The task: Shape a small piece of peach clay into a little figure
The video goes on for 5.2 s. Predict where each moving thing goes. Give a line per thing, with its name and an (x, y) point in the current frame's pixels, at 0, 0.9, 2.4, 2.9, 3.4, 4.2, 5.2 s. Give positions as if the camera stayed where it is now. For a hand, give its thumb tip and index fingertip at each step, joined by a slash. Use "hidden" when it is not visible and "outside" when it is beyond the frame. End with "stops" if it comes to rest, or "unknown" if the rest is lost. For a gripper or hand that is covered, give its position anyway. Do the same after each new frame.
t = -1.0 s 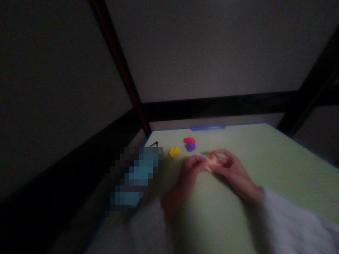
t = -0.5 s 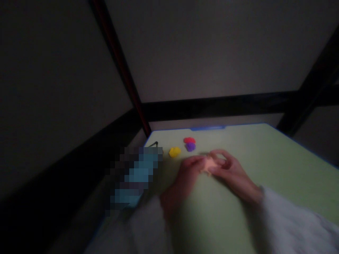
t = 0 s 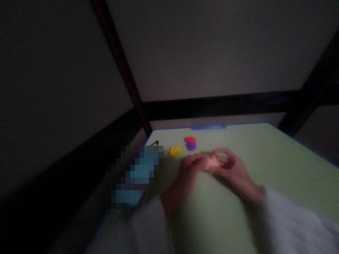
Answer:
peach clay star: (212, 163) (212, 164) (211, 167) (210, 168) (210, 174) (210, 179) (211, 167)
left hand: (205, 159)/(206, 160) (205, 159)/(206, 160) (206, 160)/(202, 171) (207, 160)/(203, 171) (202, 160)/(200, 171) (206, 165)/(205, 176) (207, 160)/(201, 173)
right hand: (209, 170)/(215, 155) (208, 170)/(214, 156) (208, 171)/(213, 158) (208, 172)/(212, 157) (210, 172)/(208, 160) (210, 176)/(207, 166) (208, 171)/(212, 156)

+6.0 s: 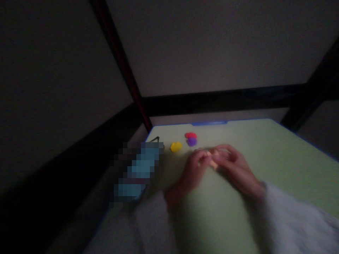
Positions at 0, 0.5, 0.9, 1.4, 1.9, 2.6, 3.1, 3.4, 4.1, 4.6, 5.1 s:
left hand: (210, 157)/(208, 165) (209, 157)/(207, 165) (208, 156)/(205, 164) (207, 155)/(205, 164) (209, 157)/(208, 163) (207, 157)/(207, 160) (206, 158)/(206, 161) (206, 159)/(208, 163) (206, 155)/(205, 164) (212, 163)/(206, 166) (215, 165)/(211, 165)

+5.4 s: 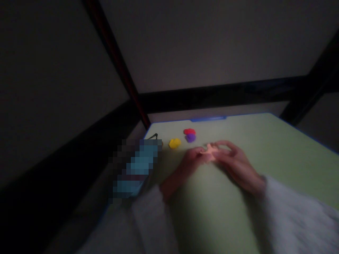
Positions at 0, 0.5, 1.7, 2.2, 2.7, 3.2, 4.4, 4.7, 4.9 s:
left hand: (211, 157)/(207, 162) (215, 161)/(208, 160) (206, 152)/(204, 159) (205, 151)/(206, 159) (209, 158)/(207, 159) (214, 158)/(209, 159) (206, 152)/(205, 159) stops

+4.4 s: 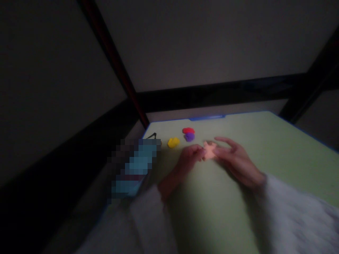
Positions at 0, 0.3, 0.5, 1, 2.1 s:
right hand: (212, 151)/(215, 138) (212, 154)/(213, 140) (214, 149)/(213, 142) (209, 153)/(209, 152) (207, 156)/(209, 149)

